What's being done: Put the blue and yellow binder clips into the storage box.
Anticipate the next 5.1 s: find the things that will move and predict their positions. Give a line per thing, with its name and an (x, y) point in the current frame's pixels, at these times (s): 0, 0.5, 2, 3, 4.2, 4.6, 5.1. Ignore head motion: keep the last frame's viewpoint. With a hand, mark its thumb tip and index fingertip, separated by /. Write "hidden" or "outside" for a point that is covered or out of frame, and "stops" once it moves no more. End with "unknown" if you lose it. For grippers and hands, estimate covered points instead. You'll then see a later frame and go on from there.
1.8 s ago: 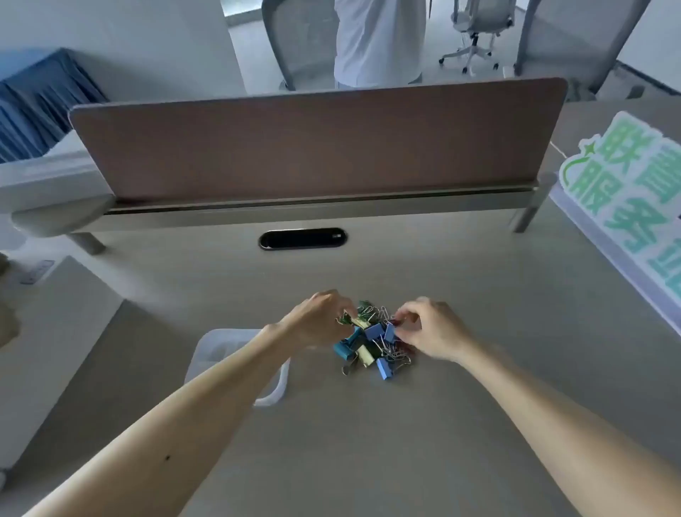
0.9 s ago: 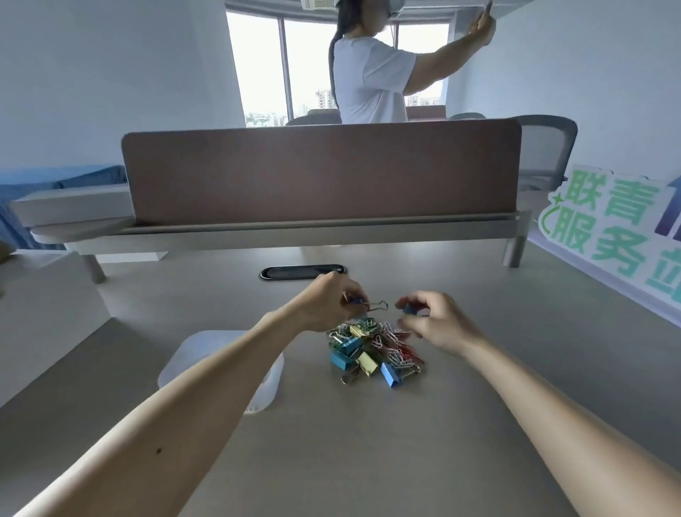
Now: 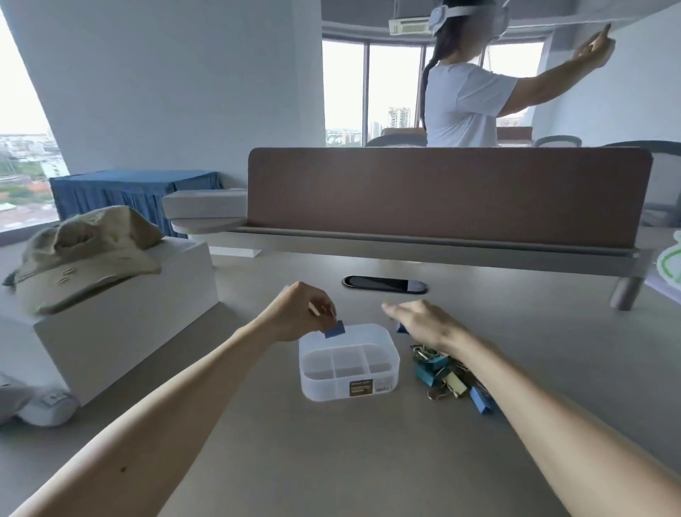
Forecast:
blue binder clip: (334, 329) (306, 355) hidden hidden hidden (301, 354) (301, 354)
blue binder clip: (403, 327) (320, 332) hidden hidden hidden (309, 358) (309, 358)
blue binder clip: (480, 401) (480, 401) (480, 401) (470, 373) (473, 325) (401, 299) (359, 309)
teal binder clip: (436, 364) (436, 364) (436, 364) (430, 356) (413, 296) (333, 281) (318, 317)
teal binder clip: (426, 375) (426, 375) (426, 375) (426, 375) (428, 311) (360, 299) (336, 345)
left hand: (330, 326)/(332, 321) (306, 335)/(298, 341) (422, 349)/(419, 333) (432, 370)/(433, 363) (420, 307)/(425, 305) (337, 287)/(337, 287) (312, 301)/(321, 302)
right hand: (381, 309)/(397, 331) (326, 321)/(320, 320) (477, 403)/(471, 377) (452, 396)/(447, 372) (434, 329)/(440, 336) (375, 303)/(376, 315) (340, 327)/(352, 329)

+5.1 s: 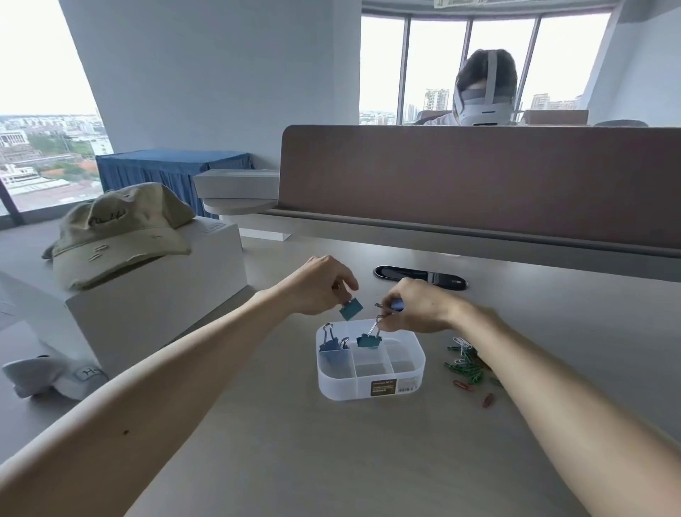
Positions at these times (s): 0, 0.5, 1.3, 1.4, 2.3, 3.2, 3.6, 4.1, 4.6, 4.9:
blue binder clip: (397, 305) (415, 314) (441, 289) (440, 302) (542, 338) (521, 327) (546, 336) (516, 328) (450, 319) (366, 317)
teal binder clip: (350, 309) (366, 337) stops
yellow binder clip: hidden hidden (386, 316) (384, 319) hidden (398, 345) stops
yellow binder clip: (488, 358) (488, 358) (488, 358) (488, 358) hidden (465, 315) (501, 350) (435, 299) (402, 339) (402, 339)
left hand: (345, 292)/(354, 293) (364, 324)/(369, 320) (368, 298)/(376, 301) (365, 299)/(375, 300) (511, 369)/(479, 352) (464, 311)/(457, 312) (502, 345)/(492, 344) (425, 291)/(430, 285) (409, 299)/(403, 296) (370, 312)/(372, 300)
right hand: (374, 323)/(387, 326) (395, 305)/(402, 315) (435, 275)/(412, 281) (432, 288)/(420, 282) (542, 338)/(542, 331) (523, 325)/(522, 317) (547, 334)/(546, 327) (519, 327)/(516, 317) (452, 314)/(454, 308) (372, 297)/(367, 289)

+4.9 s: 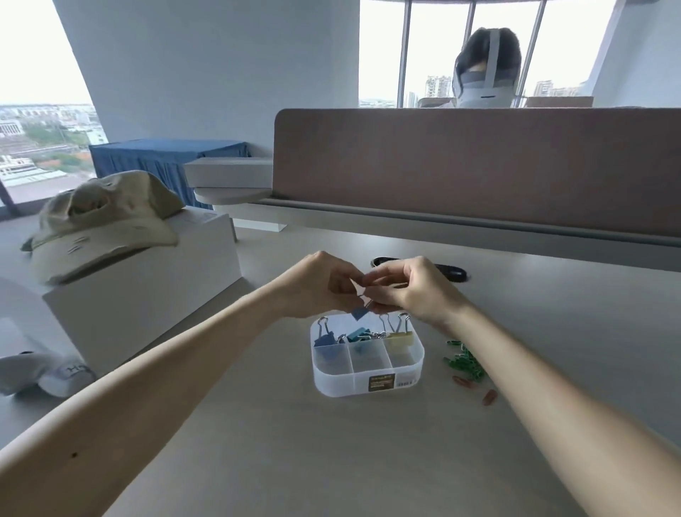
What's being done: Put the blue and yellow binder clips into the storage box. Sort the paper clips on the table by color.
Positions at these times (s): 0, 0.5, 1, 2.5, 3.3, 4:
clear plastic storage box: (367, 356) (367, 356) (359, 337) stops
blue binder clip: (360, 311) (324, 339) (326, 328) stops
red paper clips: hidden hidden hidden (561, 381) (659, 413) (659, 413)
left hand: (364, 306)/(366, 293) (328, 334)/(328, 330) (317, 312)/(333, 310) (474, 360)/(477, 340) (500, 339)/(501, 336) (515, 339)/(509, 331)
right hand: (366, 290)/(361, 282) (394, 317)/(396, 332) (402, 302)/(403, 311) (549, 374)/(542, 353) (562, 376)/(554, 357) (537, 365)/(541, 346)

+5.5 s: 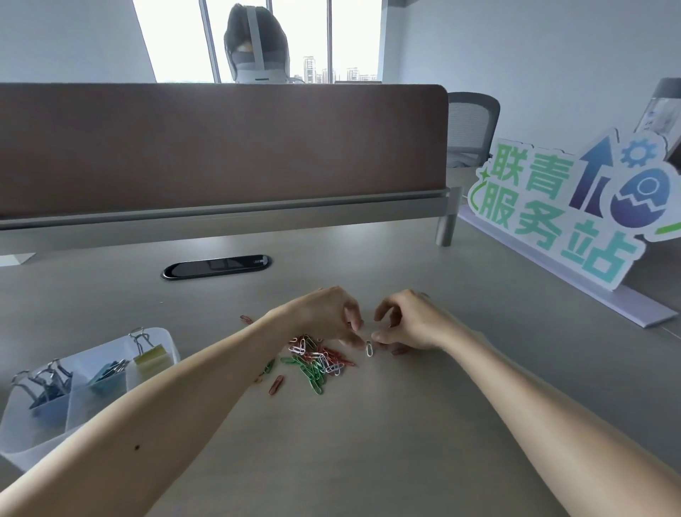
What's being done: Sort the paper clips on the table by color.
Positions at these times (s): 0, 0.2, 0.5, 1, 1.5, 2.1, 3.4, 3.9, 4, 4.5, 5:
white paper clips: hidden hidden hidden (333, 364) (351, 359) (355, 364) stops
left hand: (366, 344)/(360, 330) (375, 339)/(360, 325) (332, 315)/(326, 303) (302, 330)/(303, 326) (327, 345)/(326, 341) (380, 341)/(373, 329) (349, 332)/(349, 331) (310, 323)/(312, 321) (293, 326)/(295, 324) (280, 334)/(278, 333) (259, 375)/(264, 348)
right hand: (369, 338)/(376, 323) (382, 340)/(385, 322) (373, 315)/(376, 317) (339, 345)/(343, 340) (353, 342)/(354, 339) (388, 341)/(384, 338) (383, 345)/(381, 345) (356, 332)/(353, 332) (328, 328)/(328, 327) (333, 324)/(331, 321) (306, 334)/(305, 332)

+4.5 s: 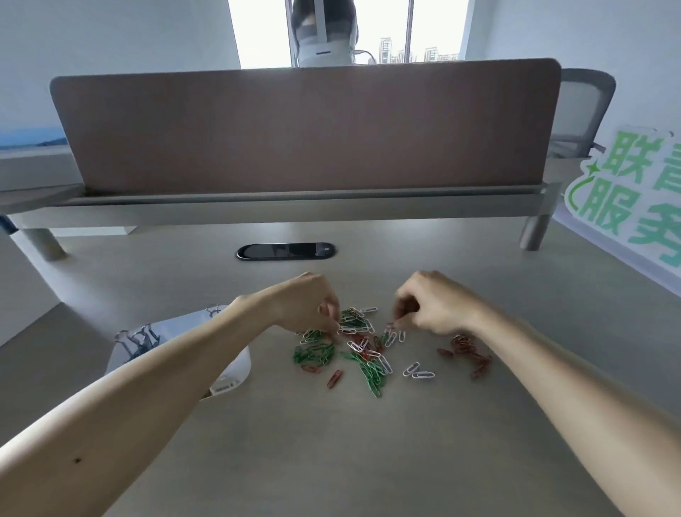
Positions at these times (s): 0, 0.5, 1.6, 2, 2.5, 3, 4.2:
left hand: (341, 327)/(339, 326) (319, 367)/(325, 341) (402, 314)/(410, 312) (318, 314)/(321, 301) (311, 296)/(312, 296) (309, 295)/(310, 295) (386, 321)/(386, 318)
right hand: (397, 325)/(395, 321) (368, 332)/(367, 330) (484, 342)/(474, 342) (376, 308)/(368, 310) (352, 303)/(351, 303) (348, 307)/(348, 309) (438, 326)/(434, 318)

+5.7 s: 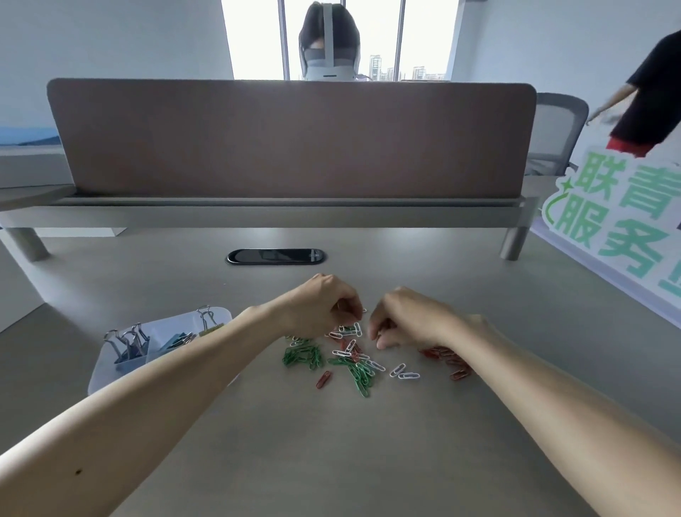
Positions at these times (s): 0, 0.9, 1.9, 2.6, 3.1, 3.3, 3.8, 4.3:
left hand: (351, 316)/(359, 318) (395, 327)/(401, 324) (327, 327)/(333, 331) (345, 326)/(347, 329) (418, 335)/(424, 332) (437, 334)/(447, 331) (342, 314)/(344, 311) (323, 321)/(329, 323)
right hand: (381, 345)/(372, 340) (448, 327)/(447, 330) (370, 335)/(367, 343) (384, 338)/(378, 341) (429, 336)/(429, 329) (470, 340)/(467, 336) (420, 297)/(423, 300) (362, 323)/(361, 326)

